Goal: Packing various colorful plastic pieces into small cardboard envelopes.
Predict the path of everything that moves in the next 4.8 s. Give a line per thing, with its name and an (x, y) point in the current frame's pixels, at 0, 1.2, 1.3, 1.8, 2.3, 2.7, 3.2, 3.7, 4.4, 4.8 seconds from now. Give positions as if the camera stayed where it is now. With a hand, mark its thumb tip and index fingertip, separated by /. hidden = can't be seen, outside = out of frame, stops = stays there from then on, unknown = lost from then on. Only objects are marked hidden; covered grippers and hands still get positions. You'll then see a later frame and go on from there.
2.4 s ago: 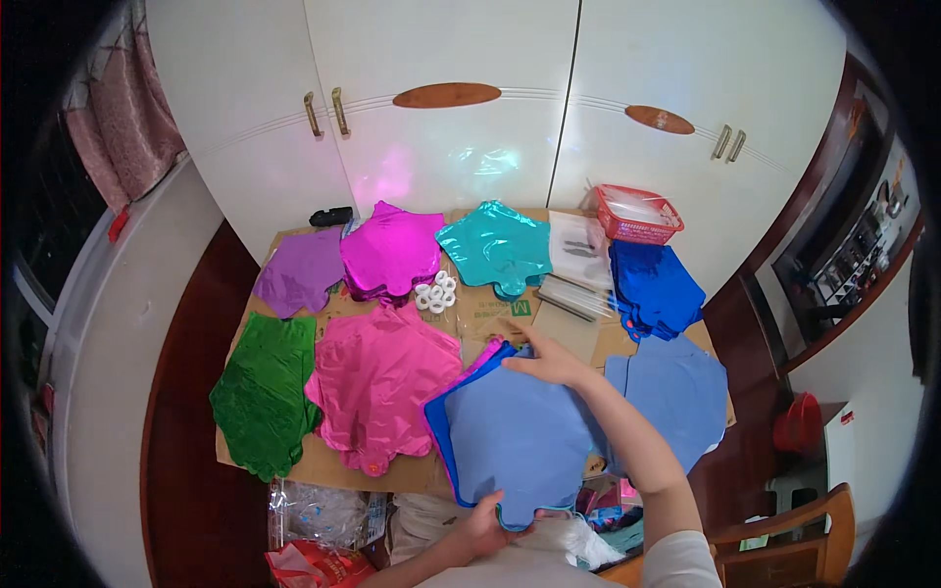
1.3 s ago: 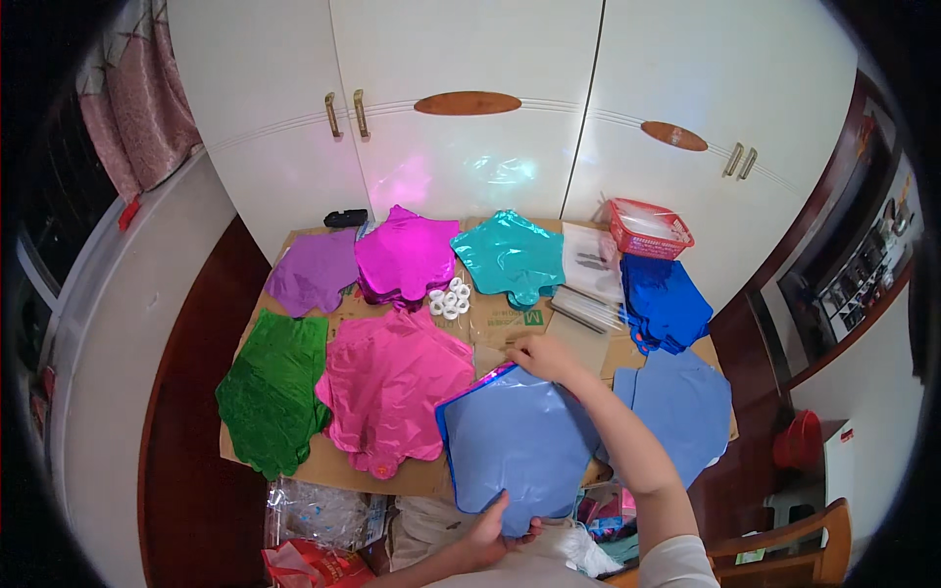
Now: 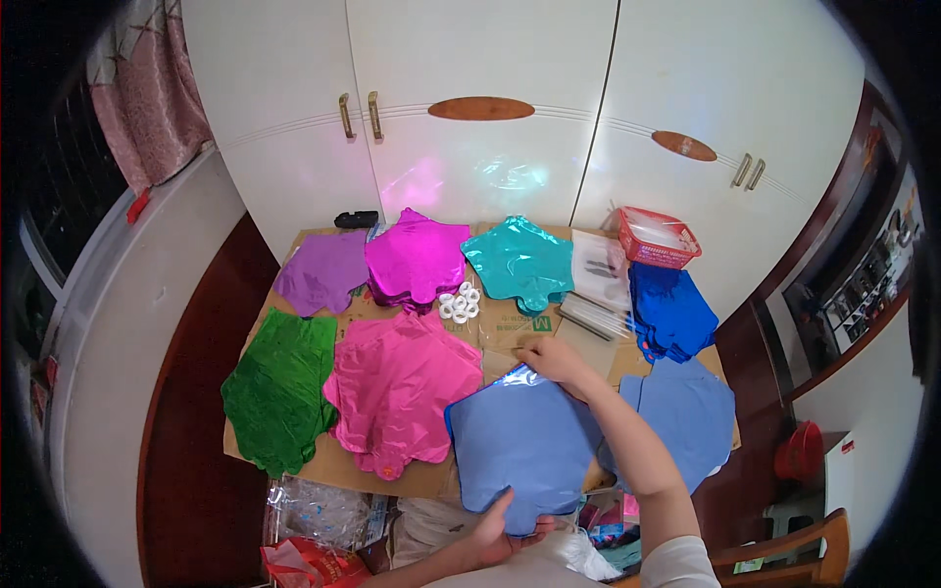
stack of foil balloons, light blue on one side and pink on the other: (522, 445) (528, 441) (536, 437) (548, 435) (549, 427) (551, 424) (553, 426) (561, 428) stops
left hand: (512, 488)/(544, 508) (525, 501)/(532, 512) (532, 501)/(536, 510) (547, 494)/(552, 506) (549, 485)/(552, 496) (548, 486)/(555, 491) (504, 423)/(490, 406) (520, 427)/(508, 422) (537, 443)/(525, 430) (525, 456)/(530, 408)
right hand: (516, 352)/(526, 358) (530, 358)/(535, 357) (538, 354)/(541, 351) (546, 351)/(555, 350) (555, 350)/(567, 342) (534, 419)/(534, 400) (529, 424)/(523, 396) (528, 429)/(523, 400) (535, 403)/(543, 393) (547, 402)/(552, 396)

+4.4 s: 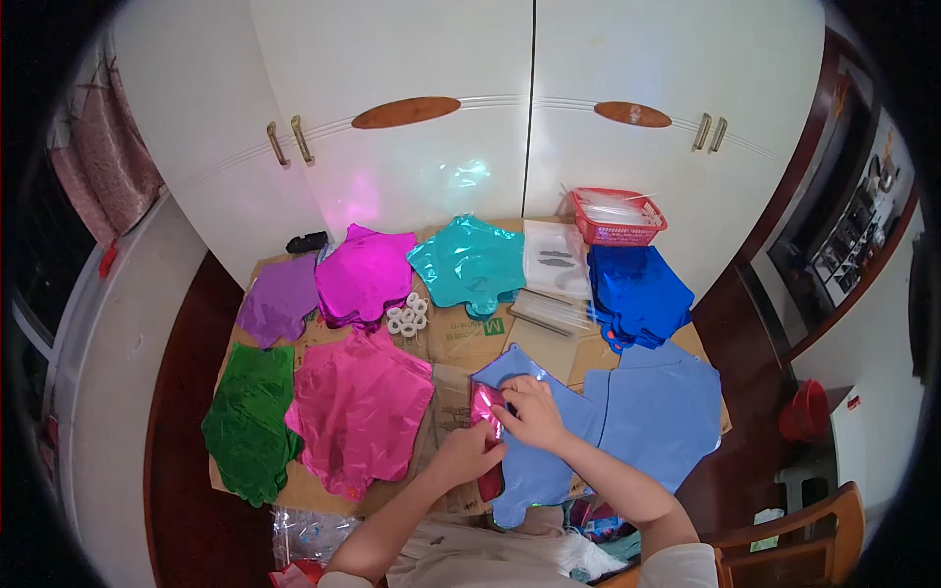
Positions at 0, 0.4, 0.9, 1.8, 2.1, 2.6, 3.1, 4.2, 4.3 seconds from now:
stack of foil balloons, light blue on one side and pink on the other: (526, 438) (528, 439) (529, 439) (531, 431) (531, 432) (535, 430) (523, 422) (508, 412) (508, 412)
left hand: (502, 451)/(490, 439) (490, 466)/(489, 417) (493, 470)/(494, 413) (491, 439)/(492, 384) (493, 485)/(506, 412) (497, 491)/(512, 416) (512, 482)/(509, 405) (483, 400)/(476, 400) (480, 401)/(475, 401)
right hand: (496, 411)/(503, 399) (509, 408)/(514, 402) (511, 409)/(517, 395) (497, 492)/(507, 429) (508, 461)/(523, 410) (566, 404)/(573, 392) (564, 404)/(581, 375) (511, 451)/(513, 421) (511, 452)/(512, 423)

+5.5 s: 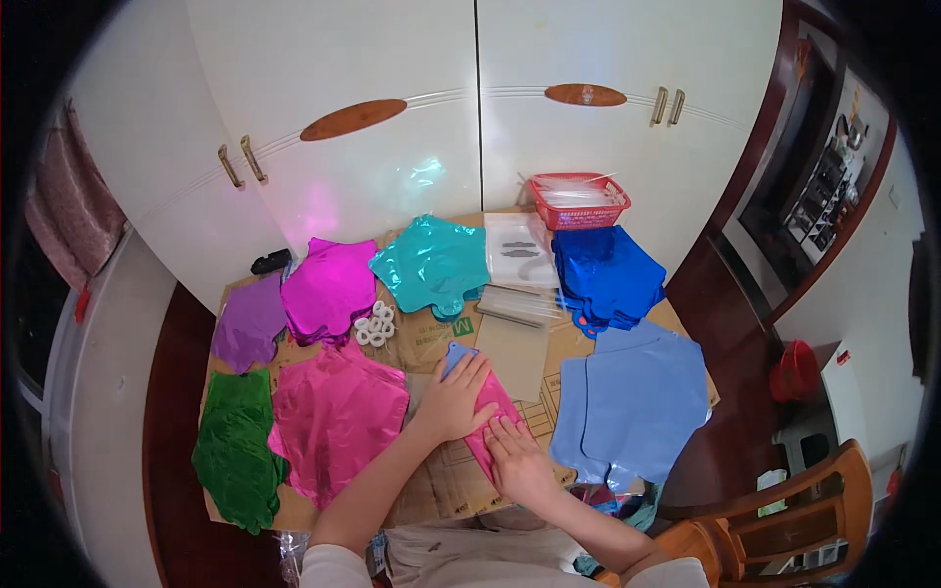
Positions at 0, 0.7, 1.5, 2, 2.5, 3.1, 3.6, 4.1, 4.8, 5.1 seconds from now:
left hand: (493, 405)/(487, 365) (490, 405)/(486, 362) (491, 405)/(484, 361) (476, 404)/(450, 354) (475, 425)/(454, 396) (468, 423)/(453, 417) (470, 426)/(458, 417) (467, 427)/(467, 412) (464, 433)/(463, 416) (463, 437)/(459, 426)
right hand: (497, 460)/(489, 432) (523, 412)/(506, 392) (501, 442)/(512, 435) (506, 451)/(500, 431) (506, 452)/(495, 428) (496, 445)/(487, 422) (497, 439)/(496, 416) stops

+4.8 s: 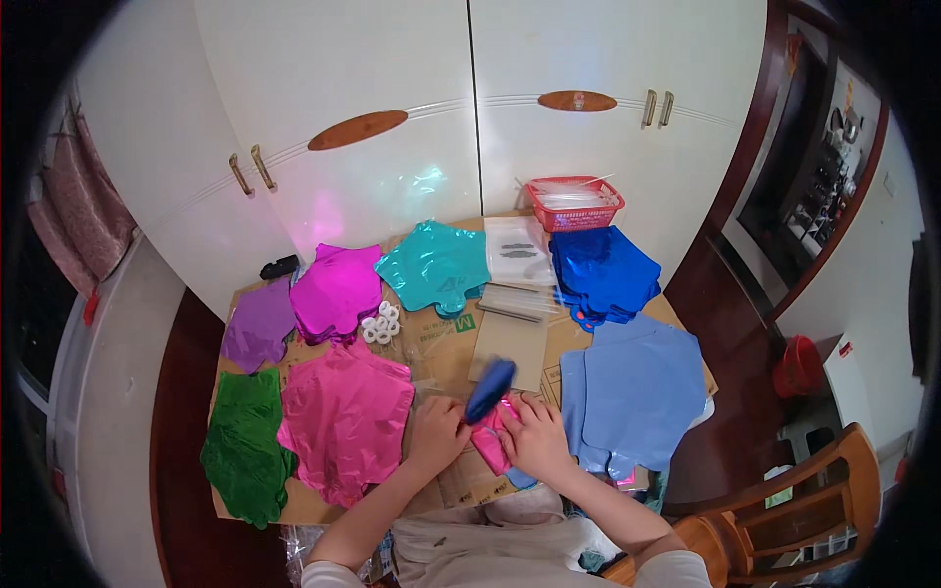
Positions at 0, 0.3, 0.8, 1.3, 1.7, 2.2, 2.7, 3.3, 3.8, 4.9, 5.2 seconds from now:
stack of foil balloons, light blue on one side and pink on the other: (491, 422) (493, 422) (481, 402) (475, 401) (474, 401) (477, 401) (475, 402) (477, 402) (478, 402) (503, 433) (506, 436)
left hand: (468, 426)/(467, 409) (467, 430)/(463, 419) (465, 422)/(454, 408) (461, 422)/(444, 412) (463, 422)/(451, 407) (459, 418)/(454, 404) (445, 434)/(455, 418) (455, 404)/(447, 389) (465, 415)/(450, 403) (467, 436)/(478, 423) (469, 439)/(481, 422)
right hand: (503, 435)/(505, 408) (502, 433)/(504, 408) (502, 433)/(503, 406) (500, 433)/(499, 406) (500, 433)/(500, 406) (499, 433)/(495, 407) (500, 437)/(491, 412) (502, 436)/(492, 411) (501, 438)/(485, 416) (509, 446)/(511, 412) (533, 431)/(514, 408)

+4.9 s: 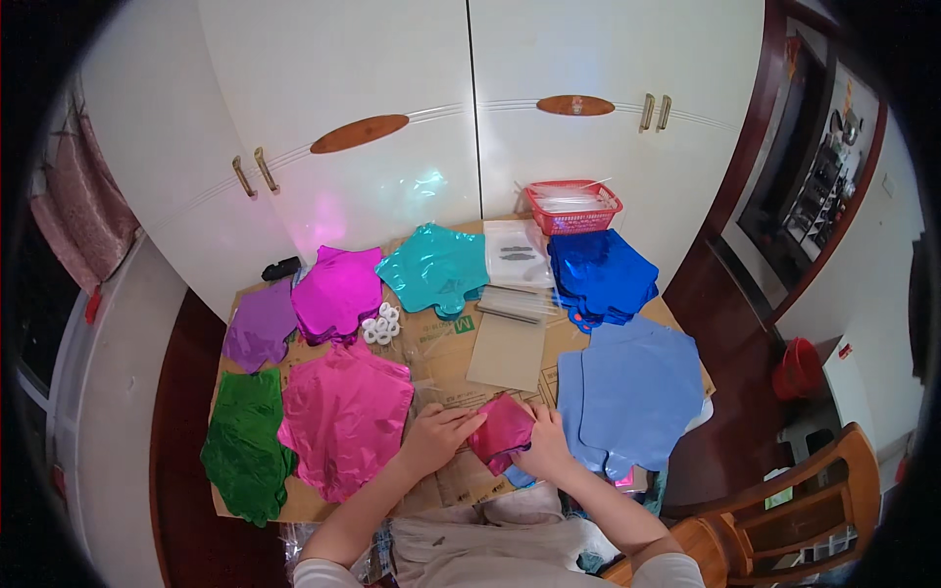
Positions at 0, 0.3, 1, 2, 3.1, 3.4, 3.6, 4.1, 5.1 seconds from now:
left hand: (466, 435)/(477, 423) (468, 438)/(480, 421) (488, 484)/(489, 448) (462, 442)/(457, 443) (469, 427)/(464, 424) (464, 416)/(460, 417) (461, 425)/(460, 422) (461, 439)/(463, 434) (447, 445)/(459, 434)
right hand: (508, 446)/(510, 412) (532, 430)/(512, 408) (533, 442)/(506, 408) (521, 434)/(512, 434) (507, 405)/(509, 408) (505, 399)/(506, 397) (509, 399)/(507, 392) (516, 410)/(510, 399) (509, 452)/(498, 418)

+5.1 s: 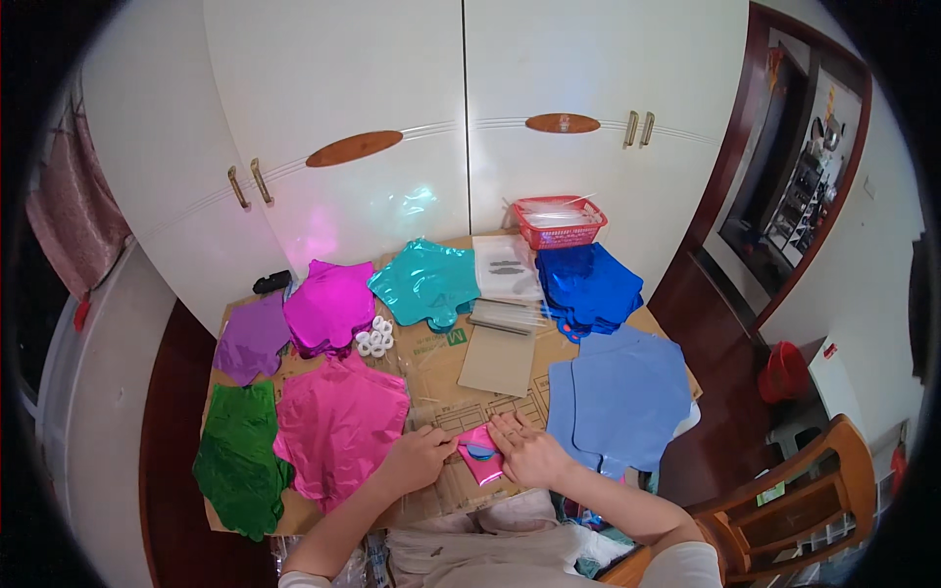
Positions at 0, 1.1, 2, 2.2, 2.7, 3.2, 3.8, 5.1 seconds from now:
stack of foil balloons, light blue on one side and pink on the other: (487, 453) (502, 484) (467, 446) (465, 449) (461, 449) (462, 471) (459, 472) (459, 445)
brown cardboard backing card: (497, 360) (466, 430) (471, 428) (467, 430) (466, 422) stops
left hand: (444, 454)/(455, 443) (428, 479)/(436, 467) (440, 486)/(446, 474) (443, 487)/(445, 475) (421, 462)/(434, 456) (428, 456)/(438, 443) (422, 453)/(429, 441) (456, 495)/(457, 471)
right hand: (504, 459)/(493, 426) (519, 508)/(501, 481) (477, 438)/(469, 435) (476, 441)/(470, 440) (484, 457)/(474, 446) (481, 482)/(464, 475) (479, 483)/(463, 479) (468, 445)/(461, 426)

